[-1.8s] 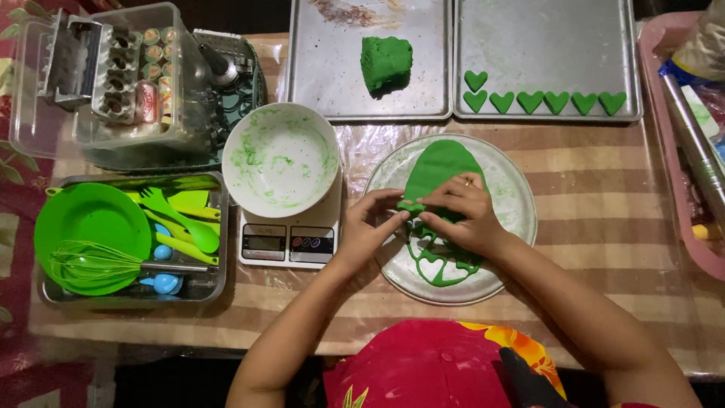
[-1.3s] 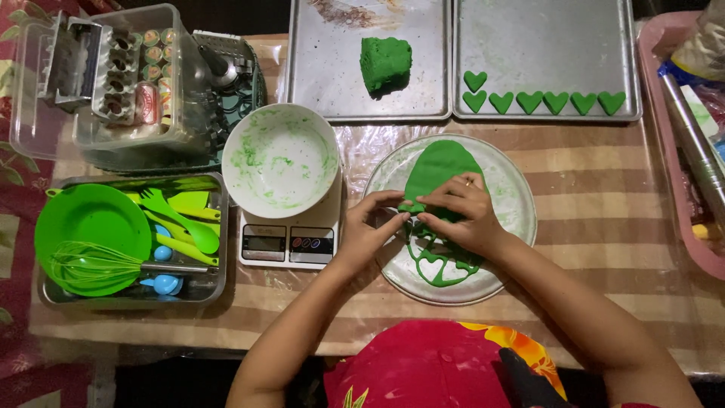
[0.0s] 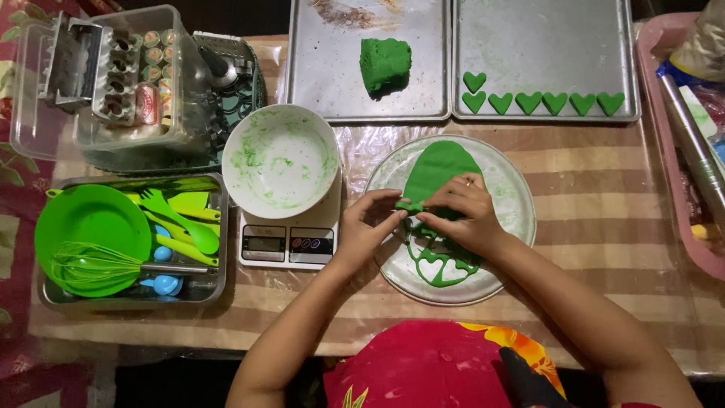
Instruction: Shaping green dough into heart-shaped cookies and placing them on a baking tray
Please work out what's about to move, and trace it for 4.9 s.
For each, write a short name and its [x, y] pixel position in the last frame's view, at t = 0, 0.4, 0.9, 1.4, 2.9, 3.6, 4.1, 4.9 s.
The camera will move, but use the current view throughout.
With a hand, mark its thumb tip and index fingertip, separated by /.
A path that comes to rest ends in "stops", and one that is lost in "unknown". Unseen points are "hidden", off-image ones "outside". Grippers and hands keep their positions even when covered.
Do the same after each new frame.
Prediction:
left hand: [405, 214]/[399, 190] [407, 213]/[400, 190] [406, 214]/[400, 190] [409, 217]/[401, 191] [413, 223]/[405, 195] [416, 227]/[415, 205] stops
right hand: [417, 214]/[422, 206] [415, 216]/[424, 211] [417, 214]/[420, 205] [416, 219]/[422, 206] [427, 208]/[420, 210] [416, 227]/[420, 224] stops

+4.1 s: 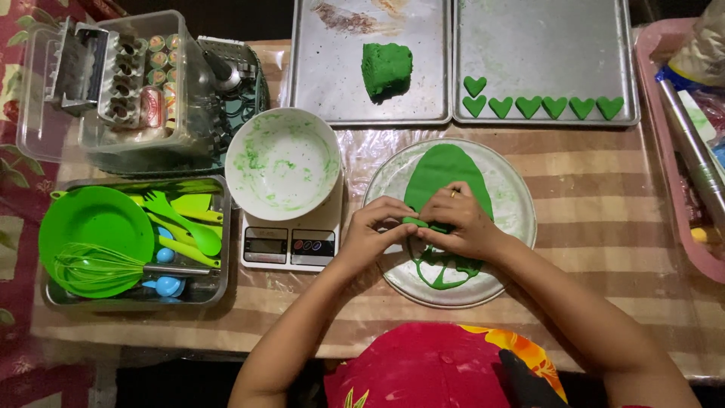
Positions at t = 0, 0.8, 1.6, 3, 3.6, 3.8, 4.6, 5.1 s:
left hand: [416, 228]/[415, 213] [415, 225]/[415, 212] [414, 230]/[413, 214] [415, 230]/[413, 219] [419, 239]/[414, 230] [416, 235]/[412, 227] [413, 224]/[410, 215] [410, 223]/[408, 214]
right hand: [414, 231]/[419, 225] [416, 229]/[419, 224] [416, 228]/[420, 220] [416, 232]/[417, 212] [412, 236]/[412, 214] [413, 234]/[414, 214] [418, 226]/[420, 210] [419, 224]/[420, 211]

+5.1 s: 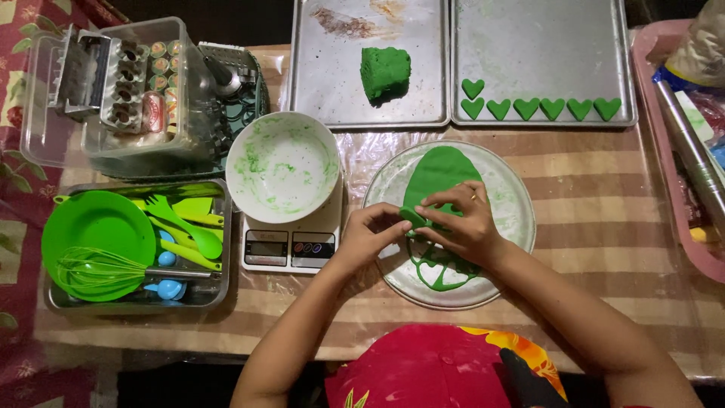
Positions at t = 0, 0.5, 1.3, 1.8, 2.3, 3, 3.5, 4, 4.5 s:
left hand: [409, 225]/[407, 216] [407, 222]/[404, 214] [406, 221]/[404, 212] [408, 220]/[406, 209] [411, 227]/[409, 205] [408, 221]/[403, 201] [402, 218]/[398, 196] [414, 233]/[413, 208] [412, 227]/[408, 203]

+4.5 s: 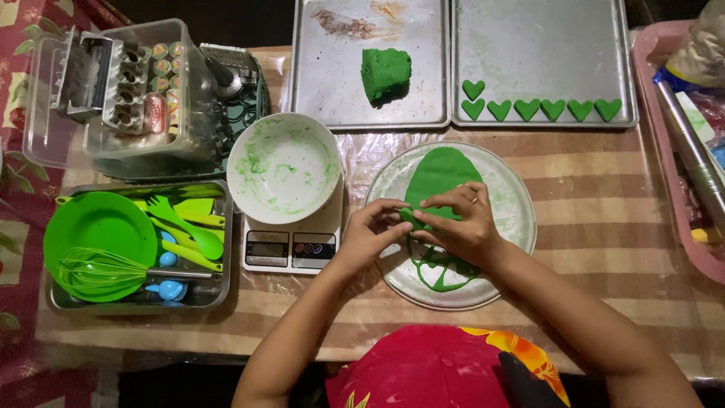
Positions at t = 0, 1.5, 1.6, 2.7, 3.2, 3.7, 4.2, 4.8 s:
green dough heart: [411, 216] [408, 212] [408, 213] [498, 112] [489, 87] stops
right hand: [415, 228]/[417, 219] [424, 219]/[423, 217] [426, 215]/[424, 213] [513, 106]/[518, 92] [501, 82]/[503, 73] [501, 84]/[503, 80] [485, 94]/[498, 84] [491, 93]/[498, 83]

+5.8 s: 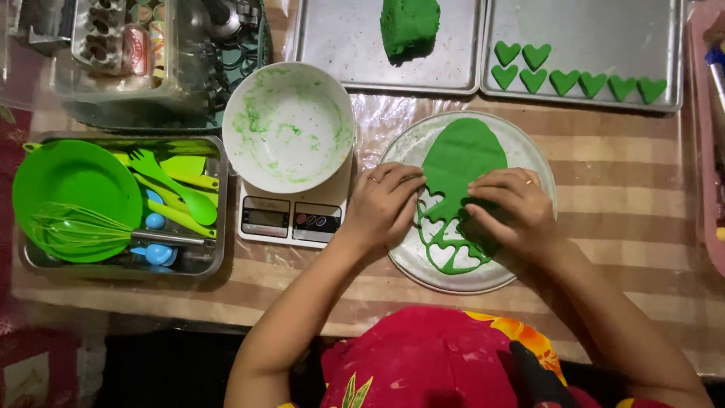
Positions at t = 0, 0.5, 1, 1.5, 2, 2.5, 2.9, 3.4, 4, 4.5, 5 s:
green heart-shaped cookie cutter: [476, 230] [485, 206] [460, 203] stops
left hand: [416, 194]/[424, 181] [436, 219]/[424, 198] [447, 216]/[450, 195] [442, 217]/[434, 210] [441, 213]/[434, 212] [436, 209]/[434, 207] [439, 210]/[438, 206] [448, 211]/[442, 206] [447, 212]/[444, 206] [446, 213]/[443, 206] [437, 206]/[437, 202]
right hand: [467, 206]/[466, 195] [480, 195]/[480, 186] [468, 207]/[467, 193] [466, 214]/[464, 195] [462, 214]/[462, 201] [464, 214]/[463, 201] [468, 213]/[468, 197] [470, 202]/[459, 188] [474, 202]/[468, 192] [473, 206]/[468, 200] [471, 207]/[467, 200]

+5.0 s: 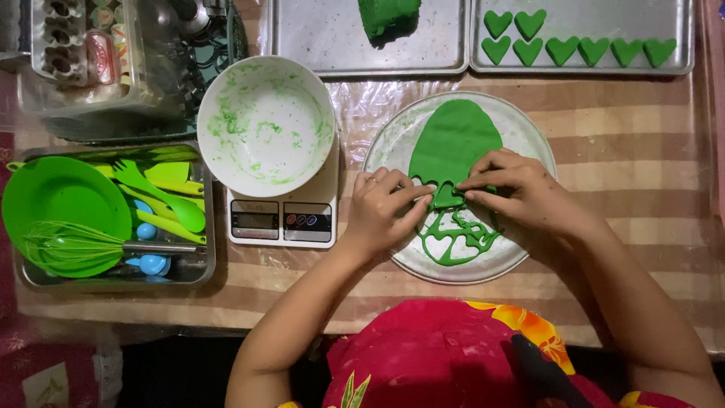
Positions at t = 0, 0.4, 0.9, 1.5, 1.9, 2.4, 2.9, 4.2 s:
left hand: [430, 197]/[430, 193] [437, 204]/[435, 196] [440, 199]/[434, 201] [437, 202]/[431, 195] [434, 205]/[427, 205] [437, 203]/[426, 211] [437, 206]/[431, 206] [438, 207]/[431, 212]
right hand: [467, 196]/[462, 189] [463, 202]/[452, 179] [455, 207]/[448, 190] [455, 205]/[449, 192] [462, 195]/[459, 187] [449, 192]/[448, 169] [454, 189]/[452, 184] [451, 208]/[442, 165]

